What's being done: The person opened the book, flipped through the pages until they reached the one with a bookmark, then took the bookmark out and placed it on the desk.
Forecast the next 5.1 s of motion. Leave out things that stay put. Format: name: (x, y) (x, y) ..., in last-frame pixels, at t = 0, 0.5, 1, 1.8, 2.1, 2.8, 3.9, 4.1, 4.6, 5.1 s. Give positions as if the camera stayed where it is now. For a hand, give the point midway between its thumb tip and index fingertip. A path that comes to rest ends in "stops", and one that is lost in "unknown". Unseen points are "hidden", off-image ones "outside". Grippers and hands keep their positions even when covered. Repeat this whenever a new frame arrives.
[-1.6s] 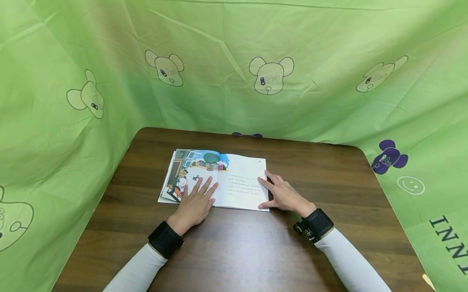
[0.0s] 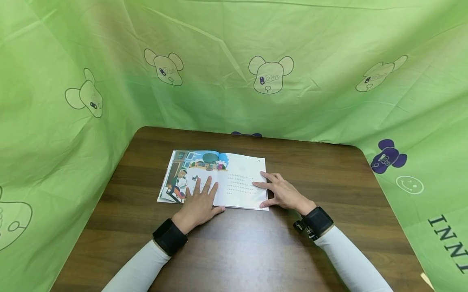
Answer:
left hand: (225, 197) (226, 196) (226, 196) (218, 189) (214, 187) (199, 182) (203, 186) (206, 190) (203, 191) unknown
right hand: (262, 197) (267, 194) (266, 189) stops

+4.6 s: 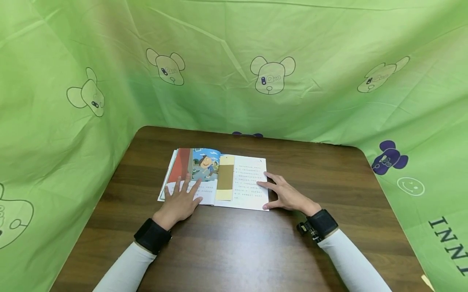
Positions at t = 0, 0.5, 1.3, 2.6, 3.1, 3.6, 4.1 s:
tan and cream bookmark: (225, 178) (225, 178) (225, 178) (225, 177) (230, 178) (267, 178) (288, 181)

